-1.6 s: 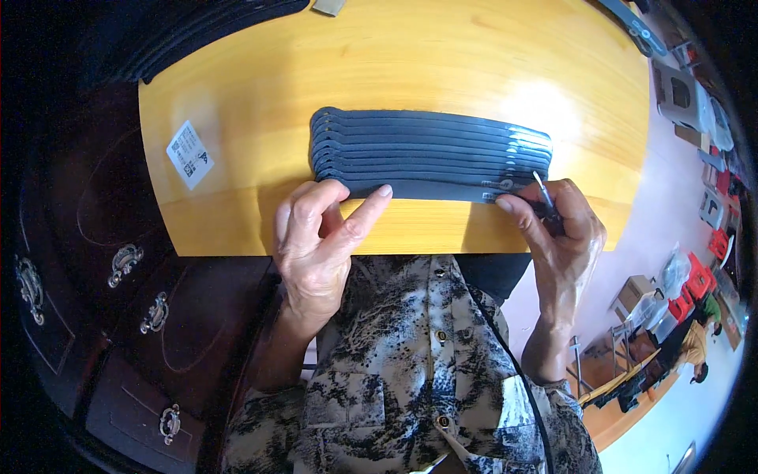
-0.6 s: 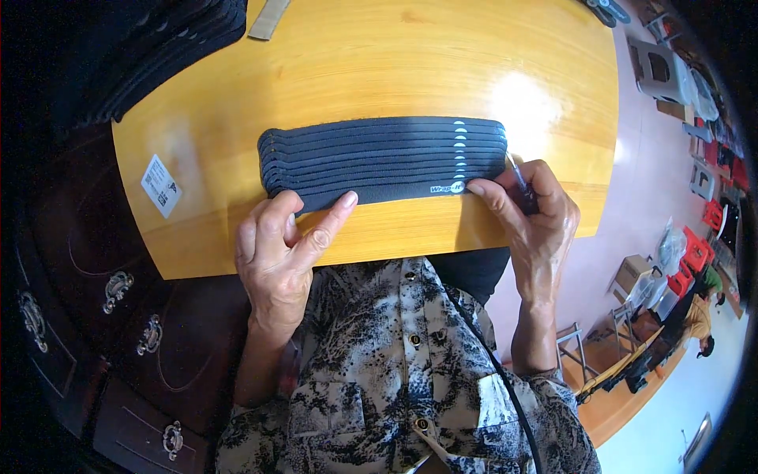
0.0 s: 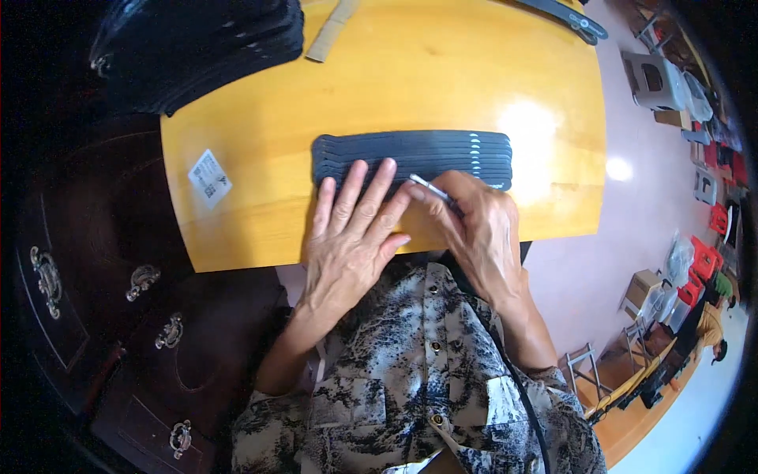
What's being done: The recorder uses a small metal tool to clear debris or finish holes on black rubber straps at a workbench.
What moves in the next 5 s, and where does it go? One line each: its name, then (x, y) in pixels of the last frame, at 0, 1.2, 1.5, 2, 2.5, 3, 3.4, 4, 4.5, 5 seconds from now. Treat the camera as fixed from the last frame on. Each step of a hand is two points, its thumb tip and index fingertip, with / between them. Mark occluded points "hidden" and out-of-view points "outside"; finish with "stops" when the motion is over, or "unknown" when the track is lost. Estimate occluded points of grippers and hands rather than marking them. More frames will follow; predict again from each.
small metal pick tool with purple handle: (438, 193) (499, 122) (504, 139) (484, 132) (483, 119) (482, 118) (484, 138) (451, 144) (412, 132) (471, 132)
flat sheet of overlapped black straps: (412, 160) (410, 149) (414, 144) (401, 136) (403, 123) (402, 120) (406, 141) (410, 156) (417, 139) (394, 151)
small brown cardboard strip: (332, 28) (332, 28) (332, 28) (307, 85) (312, 141) (310, 133) (338, 54) (327, 62) stops
left hand: (399, 241)/(407, 188) (378, 160)/(371, 104) (341, 98)/(340, 61) (308, 118)/(316, 84) (312, 168)/(314, 140) (311, 159)/(314, 133) (336, 100)/(336, 62) (385, 166)/(381, 116) (378, 154)/(376, 107) (448, 156)/(459, 112)
right hand: (425, 198)/(442, 199) (475, 116)/(481, 140) (491, 131)/(500, 150) (472, 129)/(488, 144) (471, 116)/(487, 132) (469, 116)/(485, 130) (472, 139)/(489, 154) (446, 151)/(455, 159) (401, 131)/(397, 156) (465, 135)/(474, 143)

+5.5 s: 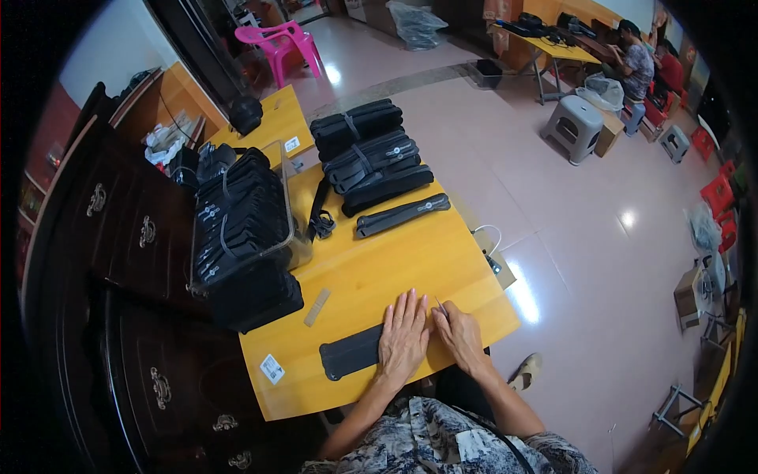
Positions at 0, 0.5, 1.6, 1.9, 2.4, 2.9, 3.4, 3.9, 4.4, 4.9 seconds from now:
small metal pick tool with purple handle: (443, 309) (423, 325) (385, 367) (334, 466) (333, 311) (290, 268) (289, 256) (292, 258) (340, 255) (367, 233)
flat sheet of overlapped black straps: (370, 347) (371, 345) (355, 355) (332, 401) (279, 357) (237, 306) (240, 294) stops
left hand: (428, 329)/(422, 297) (387, 345)/(376, 312) (383, 362)/(350, 329) (352, 375)/(332, 353) (257, 372)/(265, 365) (207, 306)/(217, 309) (211, 297)/(214, 303) (212, 297)/(215, 301) (196, 310)/(193, 305) (329, 239)/(332, 233)
right hand: (434, 312)/(443, 316) (419, 332)/(426, 318) (386, 368)/(392, 367) (344, 438)/(339, 437) (308, 318)/(333, 321) (275, 280)/(285, 280) (273, 268)/(289, 267) (276, 268)/(292, 265) (326, 262)/(338, 257) (378, 237)/(372, 227)

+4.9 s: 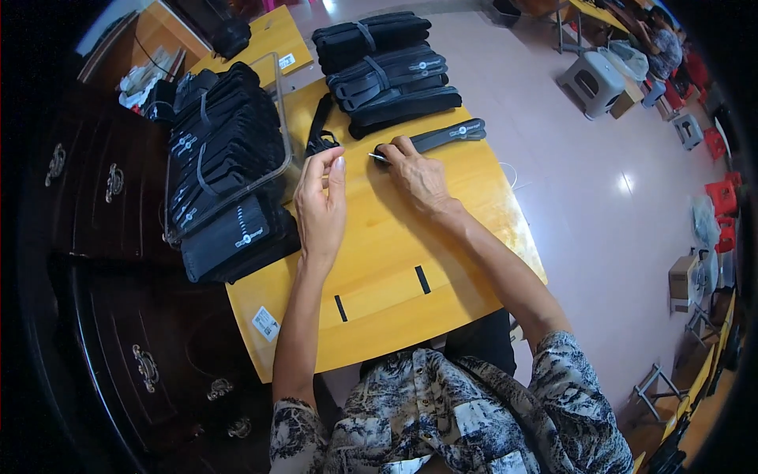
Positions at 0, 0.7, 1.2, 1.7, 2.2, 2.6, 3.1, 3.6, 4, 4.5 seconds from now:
small metal pick tool with purple handle: (380, 158) hidden hidden hidden hidden hidden hidden (645, 291) hidden hidden
thick stack of black straps with logo: (434, 140) (453, 159) (484, 169) (498, 196) (475, 215) (539, 273) (628, 313) (652, 261) (604, 195) (595, 197)
thin stack of plain black straps: (430, 135) (444, 155) (473, 164) (483, 194) (459, 211) (449, 242) (421, 135) (424, 138) (416, 138) (416, 138)
left hand: (338, 164)/(340, 156) (406, 175)/(407, 170) (446, 208)/(444, 199) (449, 230)/(452, 226) (459, 251)/(465, 235) (428, 272)/(422, 252) (406, 155)/(414, 128) (425, 171)/(428, 139) (591, 383)/(599, 360) (578, 408)/(577, 389)
right hand: (394, 163)/(387, 151) (431, 186)/(430, 178) (461, 192)/(456, 203) (473, 232)/(467, 237) (475, 264)/(465, 261) (571, 310)/(570, 299) (616, 326)/(605, 336) (639, 279)/(623, 288) (597, 196)/(586, 205) (590, 202)/(576, 210)

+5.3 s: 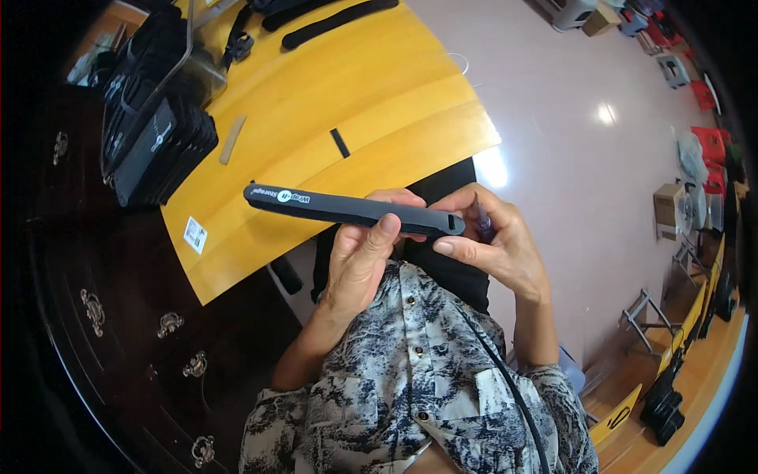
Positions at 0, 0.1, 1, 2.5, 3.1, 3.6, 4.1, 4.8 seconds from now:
small metal pick tool with purple handle: (483, 218) (485, 218) (458, 243) hidden (475, 317) (461, 308) (452, 432) (447, 263)
thick stack of black straps with logo: (353, 210) (354, 211) (344, 220) (436, 221) (405, 269) (438, 281) (442, 269) (446, 257)
left hand: (390, 215)/(414, 198) (388, 220)/(413, 202) (410, 218)/(387, 185) (383, 134)/(396, 142) (289, 216)/(336, 231) (426, 305)/(420, 294) (377, 319)/(371, 340) (454, 283)/(447, 279)
right hand: (434, 248)/(440, 220) (432, 249)/(438, 217) (417, 217)/(438, 181) (452, 270)/(450, 254) (473, 274)/(487, 258) (433, 332)/(462, 282) (420, 421)/(463, 389) (456, 229)/(456, 233)

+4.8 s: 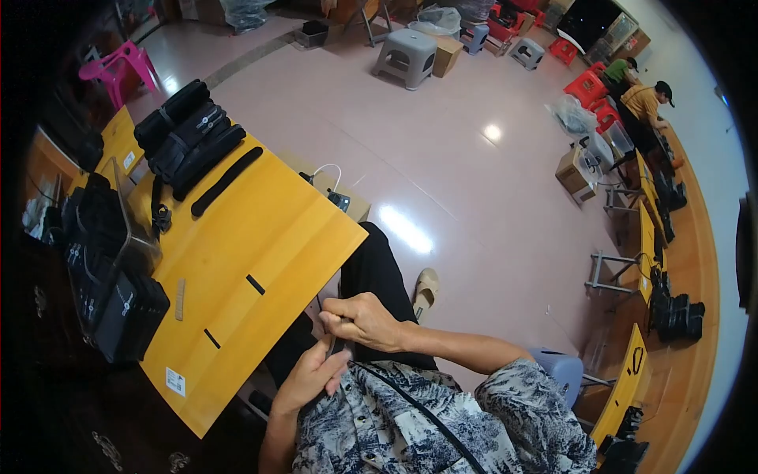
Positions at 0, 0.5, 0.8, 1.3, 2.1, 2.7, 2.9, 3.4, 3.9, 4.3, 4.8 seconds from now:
small metal pick tool with purple handle: (333, 341) (345, 323) hidden hidden (343, 299) (318, 324) (326, 291) (348, 299) (324, 313) (314, 317) (302, 364)
thick stack of black straps with logo: (333, 338) (328, 339) hidden hidden (327, 331) (314, 330) (313, 331) (320, 335) (283, 336) (285, 343) hidden
left hand: (348, 353)/(348, 353) (339, 339)/(326, 330) (349, 354)/(343, 359) (335, 347)/(328, 346) (342, 338)/(322, 336) (330, 339)/(331, 347) (320, 335)/(318, 344) (312, 357)/(314, 358) (265, 341)/(278, 355) (275, 360)/(281, 351) (288, 381)/(296, 353)
right hand: (326, 317)/(332, 319) (329, 324)/(357, 314) (339, 346)/(343, 337) (317, 347)/(334, 340) (324, 299)/(349, 324) (311, 322)/(345, 322) (304, 312)/(337, 330) (325, 302)/(347, 319) (313, 321)/(325, 349) (296, 325)/(318, 321) (289, 382)/(307, 367)

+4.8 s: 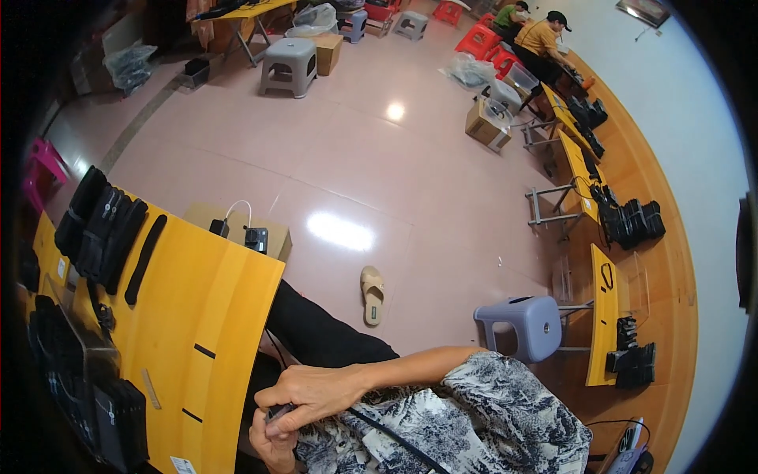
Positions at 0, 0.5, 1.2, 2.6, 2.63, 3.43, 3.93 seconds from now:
small metal pick tool with purple handle: (280, 411) (277, 401) hidden (242, 398) (242, 397) (243, 397) (240, 391)
thick stack of black straps with logo: hidden hidden (234, 439) (219, 446) (219, 446) (250, 457) (253, 454)
left hand: (275, 430)/(273, 399) (269, 417)/(278, 400) (257, 425)/(238, 402) (236, 405)/(216, 398) (236, 405)/(215, 398) (237, 403)/(215, 407) (240, 403)/(220, 405)
right hand: (274, 434)/(286, 411) (268, 419)/(287, 405) (253, 418)/(260, 411) (257, 397)/(236, 390) (257, 397)/(236, 391) (257, 403)/(236, 394) (257, 395)/(233, 385)

